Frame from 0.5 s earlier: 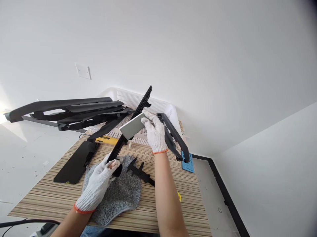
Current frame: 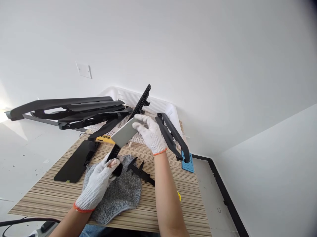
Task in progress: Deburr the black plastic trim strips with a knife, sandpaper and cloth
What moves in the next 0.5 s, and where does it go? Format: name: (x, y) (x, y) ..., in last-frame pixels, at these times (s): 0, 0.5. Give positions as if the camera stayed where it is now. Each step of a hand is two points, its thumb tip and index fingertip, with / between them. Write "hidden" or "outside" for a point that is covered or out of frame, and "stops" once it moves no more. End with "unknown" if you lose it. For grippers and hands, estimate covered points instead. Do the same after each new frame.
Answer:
long black plastic trim strip: (129, 125) (127, 131)
gray-green sanding pad: (125, 133) (135, 119)
right hand: (134, 122)/(135, 117) (143, 115)/(145, 113)

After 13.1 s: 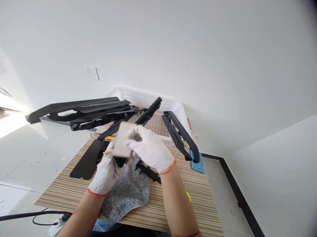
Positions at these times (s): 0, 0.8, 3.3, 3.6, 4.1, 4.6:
long black plastic trim strip: (139, 123) hidden (135, 126) (131, 130) (137, 134) (152, 122)
gray-green sanding pad: (124, 140) (132, 130) (118, 154) (145, 117) (157, 161) hidden
right hand: (125, 140)/(129, 137) (132, 138)/(133, 135) (114, 154)/(130, 158) (143, 121)/(150, 130) (158, 166)/(164, 160) (131, 183)/(136, 166)

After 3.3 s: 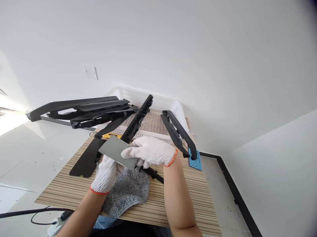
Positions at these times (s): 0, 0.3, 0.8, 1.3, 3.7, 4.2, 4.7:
long black plastic trim strip: (135, 125) (130, 129) (137, 132) (152, 120) (60, 136) (74, 144) (75, 144)
gray-green sanding pad: (118, 151) (144, 116) (156, 160) hidden (149, 164) stops
yellow corded rotary tool: (111, 136) (111, 136) (111, 136) (111, 136) hidden hidden (32, 154)
left hand: (120, 147)/(117, 146) (121, 149)/(117, 139) (145, 178)/(145, 164) (139, 177)/(146, 176) unknown
right hand: (114, 151)/(130, 156) (143, 119)/(149, 128) (157, 163)/(163, 158) (131, 180)/(135, 163) (74, 147)/(81, 149) (84, 146)/(88, 148) (82, 147)/(86, 148)

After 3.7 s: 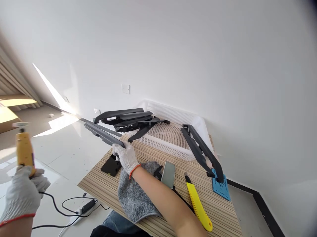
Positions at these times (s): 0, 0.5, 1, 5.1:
long black plastic trim strip: (105, 134) (111, 142) (112, 142) (113, 140)
right hand: (112, 145)/(115, 148) (118, 146)/(119, 148) (116, 146)/(118, 147) (124, 141)/(123, 148)

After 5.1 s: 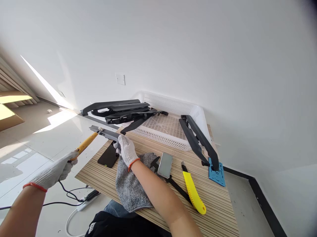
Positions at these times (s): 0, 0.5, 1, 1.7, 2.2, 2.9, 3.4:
long black plastic trim strip: (107, 134) (106, 135) (108, 133) (105, 129) (105, 128) (106, 129) (102, 129)
yellow corded rotary tool: hidden (80, 140) (90, 144) (96, 151) (92, 161) (74, 139) (47, 127)

